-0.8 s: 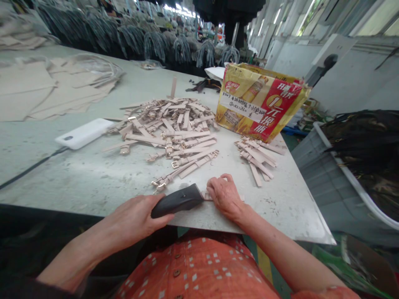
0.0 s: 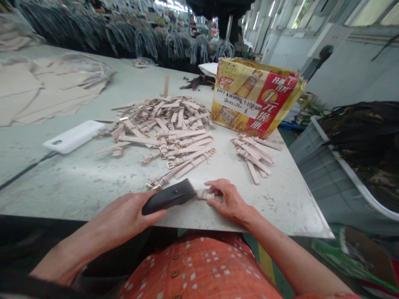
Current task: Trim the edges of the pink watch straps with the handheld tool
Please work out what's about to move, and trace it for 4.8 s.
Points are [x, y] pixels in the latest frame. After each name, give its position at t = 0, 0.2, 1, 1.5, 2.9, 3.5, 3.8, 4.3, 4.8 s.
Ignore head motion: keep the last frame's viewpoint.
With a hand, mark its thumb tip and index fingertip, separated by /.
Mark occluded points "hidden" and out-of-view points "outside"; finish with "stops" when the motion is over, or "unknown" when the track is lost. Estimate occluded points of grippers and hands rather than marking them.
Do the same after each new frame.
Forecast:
black handheld trimmer: [170, 197] [172, 202] [185, 203] [194, 192] [165, 197] [162, 207] [163, 212] [165, 211] [178, 208]
pink buckled strap: [208, 194] [211, 198] [216, 200] [214, 200] [232, 165] hidden hidden hidden hidden
pink buckled strap: [194, 164] [194, 164] [194, 164] [194, 164] [194, 164] [194, 164] [202, 179] [207, 194] [207, 195]
left hand: [165, 208]/[163, 208] [167, 215]/[163, 214] [177, 215]/[171, 217] [184, 205]/[178, 203] [163, 208]/[157, 205] [157, 218]/[153, 220] [158, 223]/[155, 226] [159, 225]/[157, 225] [170, 222]/[163, 224]
right hand: [210, 202]/[201, 187] [211, 205]/[199, 186] [217, 209]/[201, 174] [216, 206]/[204, 171] [236, 169]/[232, 169] [210, 159]/[204, 158] [203, 169]/[203, 171] [216, 197]/[209, 194] [209, 200]/[204, 199]

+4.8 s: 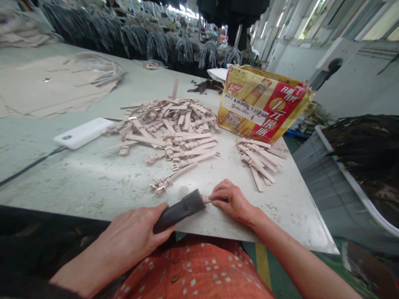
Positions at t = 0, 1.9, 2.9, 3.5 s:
black handheld trimmer: [180, 211] hidden [182, 200] [188, 208]
pink buckled strap: [210, 199] [208, 207] [210, 207] [218, 207]
right hand: [211, 204]/[206, 203] [213, 208]/[210, 214] [217, 211]/[219, 205] [221, 211]/[218, 208]

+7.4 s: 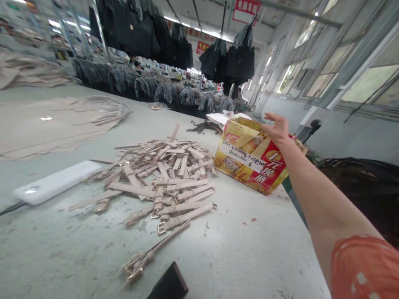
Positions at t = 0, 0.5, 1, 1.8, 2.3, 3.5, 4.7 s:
pink buckled strap: [156, 248] [155, 250] [185, 262] [186, 235] [183, 261] [185, 278] [193, 289]
pink buckled strap: [156, 254] [155, 257] [187, 254] [190, 220] [194, 220] stops
right hand: [258, 127]/[258, 117] [165, 246]/[166, 247] [195, 256]/[188, 257] [192, 236]/[183, 234] [180, 266]/[178, 268] [178, 288]/[172, 282] [192, 291]/[180, 283]

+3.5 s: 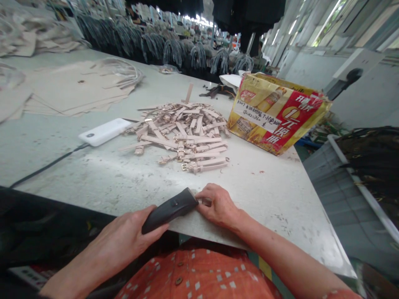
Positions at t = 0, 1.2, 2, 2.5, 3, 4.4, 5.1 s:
black handheld trimmer: [170, 210] [177, 208] [178, 207] [187, 208] [201, 203] [197, 201] [175, 215]
pink buckled strap: [203, 200] [208, 206] [208, 204] [214, 205] [220, 208] [218, 199] [210, 206]
left hand: [167, 223]/[162, 226] [172, 221]/[166, 224] [171, 221]/[165, 222] [178, 221]/[171, 222] [191, 216]/[185, 215] [188, 212]/[181, 212] [168, 230]/[162, 232]
right hand: [197, 206]/[193, 203] [207, 209]/[199, 204] [215, 211]/[202, 205] [215, 212]/[208, 206] [220, 214]/[211, 184] [216, 209]/[210, 186] [211, 211]/[208, 211]

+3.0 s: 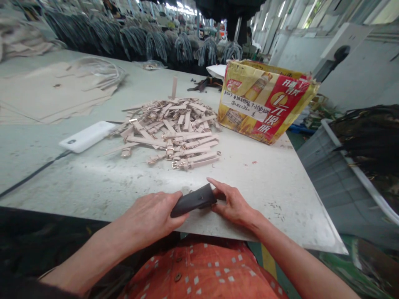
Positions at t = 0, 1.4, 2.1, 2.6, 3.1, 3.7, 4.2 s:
black handheld trimmer: [193, 200] [189, 198] [168, 215] [181, 205] [172, 207] [178, 202] [172, 201]
pink buckled strap: [215, 202] [212, 195] [203, 203] [210, 200] [203, 201] [206, 201] [203, 199]
left hand: [183, 214]/[178, 214] [180, 210]/[174, 211] [160, 230]/[155, 233] [171, 219]/[167, 221] [164, 222]/[160, 223] [169, 217]/[165, 218] [166, 214]/[160, 218]
right hand: [214, 208]/[203, 180] [210, 204]/[203, 182] [205, 206]/[202, 206] [205, 205]/[201, 205] [205, 200]/[203, 204] [204, 192]/[206, 196] [203, 199]/[201, 203]

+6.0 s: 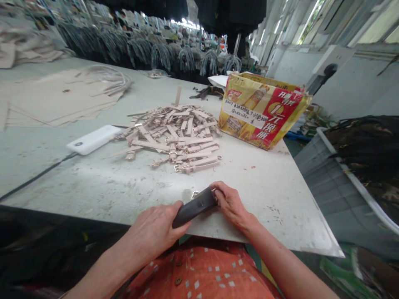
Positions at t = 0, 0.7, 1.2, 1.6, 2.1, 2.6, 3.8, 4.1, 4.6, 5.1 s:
black handheld trimmer: [195, 208] [187, 197] [163, 206] [164, 210] [166, 216] [169, 214] [167, 208] [168, 209] [170, 205] [183, 213]
pink buckled strap: [211, 197] [210, 200] [251, 162] stops
pink buckled strap: [201, 168] [201, 168] [201, 168] [199, 170] [200, 194] [203, 201] [209, 195] [201, 197] stops
left hand: [184, 220]/[180, 220] [181, 210]/[173, 213] [159, 220]/[154, 219] [159, 223]/[154, 224] [159, 230]/[154, 232] [164, 227]/[158, 231] [161, 221]/[157, 225] [161, 222]/[156, 226] [164, 218]/[159, 221] [173, 229]/[168, 230]
right hand: [214, 193]/[207, 193] [211, 205]/[205, 204] [245, 158]/[243, 161] [197, 173]/[194, 173] [203, 194]/[194, 192] [199, 205]/[193, 200] [191, 196]/[190, 199] [199, 199]/[196, 197] [207, 201]/[195, 201] [205, 201]/[199, 206]

